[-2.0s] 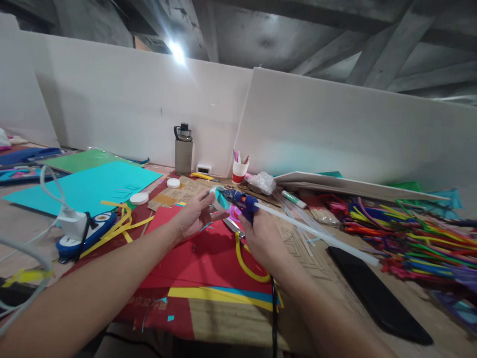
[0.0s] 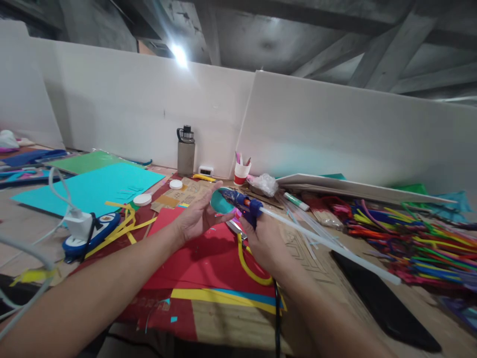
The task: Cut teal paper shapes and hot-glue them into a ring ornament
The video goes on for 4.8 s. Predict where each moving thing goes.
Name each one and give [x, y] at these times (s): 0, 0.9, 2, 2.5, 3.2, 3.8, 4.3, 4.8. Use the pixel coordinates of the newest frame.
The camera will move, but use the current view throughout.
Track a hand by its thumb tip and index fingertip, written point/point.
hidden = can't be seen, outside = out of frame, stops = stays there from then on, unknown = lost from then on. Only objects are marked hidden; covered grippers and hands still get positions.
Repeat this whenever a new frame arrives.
left hand: [212, 190]/[220, 182] [213, 191]/[225, 190] [216, 193]/[224, 193] [215, 192]/[221, 192] [219, 195]/[221, 191] [209, 187]/[213, 188] [209, 187]/[216, 188] [212, 190]/[222, 194]

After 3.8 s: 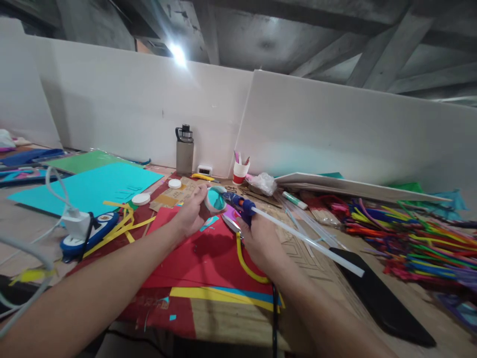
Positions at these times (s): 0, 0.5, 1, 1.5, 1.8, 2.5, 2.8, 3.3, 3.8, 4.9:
left hand: [207, 186]/[211, 187] [208, 186]/[215, 187] [211, 189]/[221, 193] [204, 184]/[211, 186] [209, 187]/[220, 193] [211, 189]/[213, 181] [213, 191]/[217, 184] [200, 183]/[211, 189] [206, 188]/[217, 195] [209, 193]/[219, 195]

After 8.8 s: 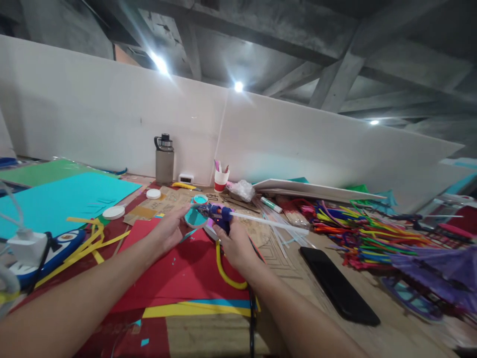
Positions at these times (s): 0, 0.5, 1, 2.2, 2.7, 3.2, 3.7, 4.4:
blue hot glue gun: [220, 215] [222, 214] [220, 216] [210, 225] [217, 218] stops
left hand: [194, 205]/[200, 204] [189, 204]/[194, 206] [192, 207]/[197, 207] [191, 201]/[202, 204] [189, 202]/[195, 202] [190, 202]/[198, 203] [192, 201]/[199, 198] [186, 199]/[201, 202]
right hand: [216, 222]/[216, 212] [216, 222]/[216, 213] [215, 224]/[213, 216] [208, 234]/[205, 220] [214, 226]/[213, 217] [214, 225]/[214, 216] [214, 227]/[212, 218] [213, 228]/[211, 214]

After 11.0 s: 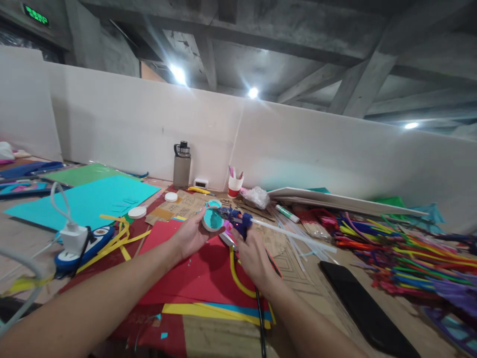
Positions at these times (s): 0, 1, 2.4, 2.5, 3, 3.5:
white ring ornament with teal paper: [213, 220] [213, 215] [209, 211] [209, 211] [212, 217] [209, 219]

